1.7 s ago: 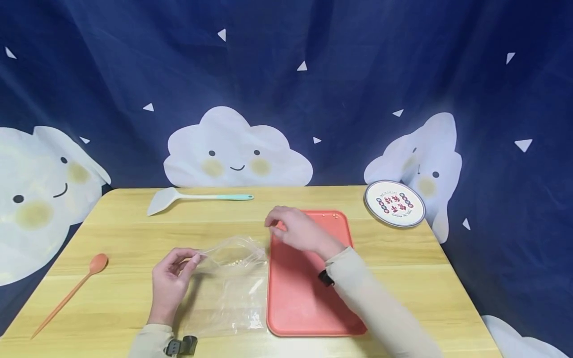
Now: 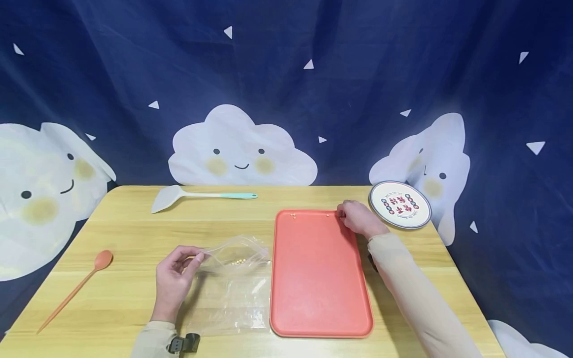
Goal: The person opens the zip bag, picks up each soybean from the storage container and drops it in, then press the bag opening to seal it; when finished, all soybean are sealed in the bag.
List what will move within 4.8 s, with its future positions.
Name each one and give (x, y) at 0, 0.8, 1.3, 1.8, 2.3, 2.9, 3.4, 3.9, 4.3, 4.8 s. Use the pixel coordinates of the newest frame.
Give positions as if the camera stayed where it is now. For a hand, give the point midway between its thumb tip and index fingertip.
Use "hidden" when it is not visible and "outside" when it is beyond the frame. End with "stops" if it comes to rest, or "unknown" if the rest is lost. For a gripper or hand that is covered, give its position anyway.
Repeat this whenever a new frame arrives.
small yellow soybean: (339, 216) (338, 214) (323, 215) (294, 216) (260, 229) hidden hidden hidden hidden hidden
right hand: (340, 218) (336, 216) (321, 215) (293, 219) (259, 232) (232, 253) (257, 231) (296, 215) (319, 211) (326, 216)

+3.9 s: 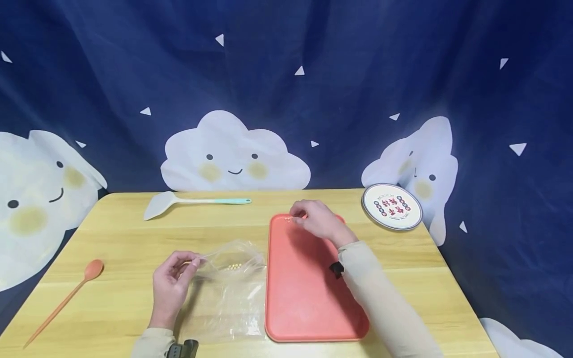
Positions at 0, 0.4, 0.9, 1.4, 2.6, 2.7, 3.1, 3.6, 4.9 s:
small yellow soybean: (321, 218) (321, 218) (321, 218) (320, 218) (305, 214) (299, 214) (275, 221) (239, 243) hidden
right hand: (290, 218) (313, 214) (320, 219) (322, 220) (303, 214) (297, 216) (273, 224) (238, 246) (288, 218)

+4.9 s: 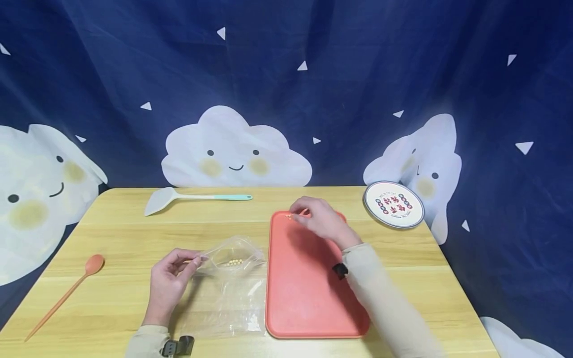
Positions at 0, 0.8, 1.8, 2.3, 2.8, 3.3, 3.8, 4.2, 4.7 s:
small yellow soybean: (332, 215) (332, 215) (331, 215) (329, 213) (327, 211) (295, 218) (251, 237) hidden hidden
right hand: (289, 215) (335, 215) (331, 217) (332, 217) (325, 211) (294, 220) (252, 240) (226, 257) (226, 258)

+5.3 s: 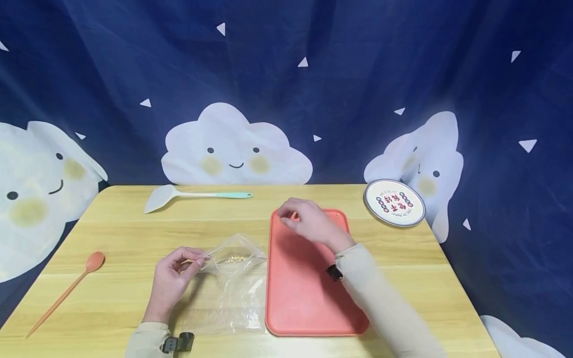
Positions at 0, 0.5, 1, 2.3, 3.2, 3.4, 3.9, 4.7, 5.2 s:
small yellow soybean: (337, 214) (337, 214) (337, 215) hidden (328, 210) (317, 211) (275, 217) hidden hidden
right hand: (277, 220) (327, 213) (336, 216) (338, 218) (325, 213) (315, 212) (275, 222) (232, 257) (242, 241)

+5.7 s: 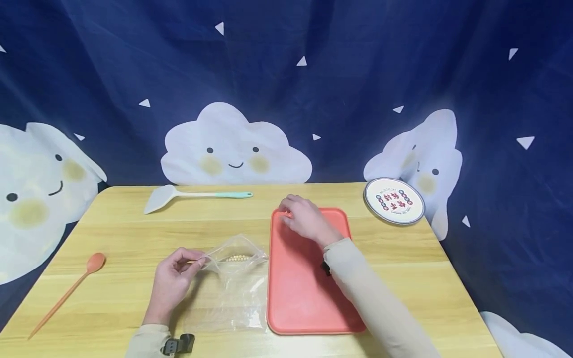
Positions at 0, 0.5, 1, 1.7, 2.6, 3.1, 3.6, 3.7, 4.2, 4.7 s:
small yellow soybean: (289, 214) (289, 214) (289, 214) (294, 213) (271, 221) (239, 245) hidden hidden hidden hidden
right hand: (278, 216) (280, 219) (289, 217) (292, 213) (269, 226) (238, 250) (230, 258) (232, 255) (267, 220) (288, 217)

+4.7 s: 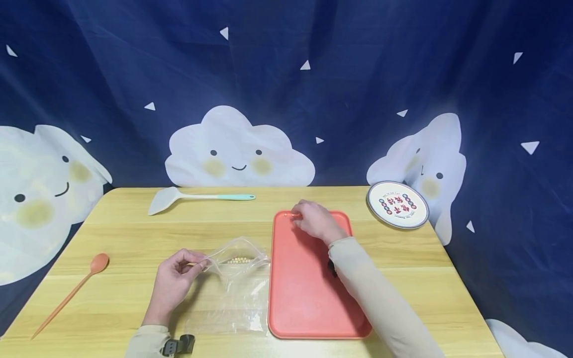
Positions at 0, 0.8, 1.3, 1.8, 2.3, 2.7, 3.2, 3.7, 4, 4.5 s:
small yellow soybean: hidden (292, 215) (299, 214) (301, 220) (290, 224) (266, 238) (241, 251) hidden hidden hidden
right hand: (290, 220) (293, 219) (299, 220) (299, 222) (287, 227) (265, 241) (240, 255) (233, 260) (244, 246) (280, 217)

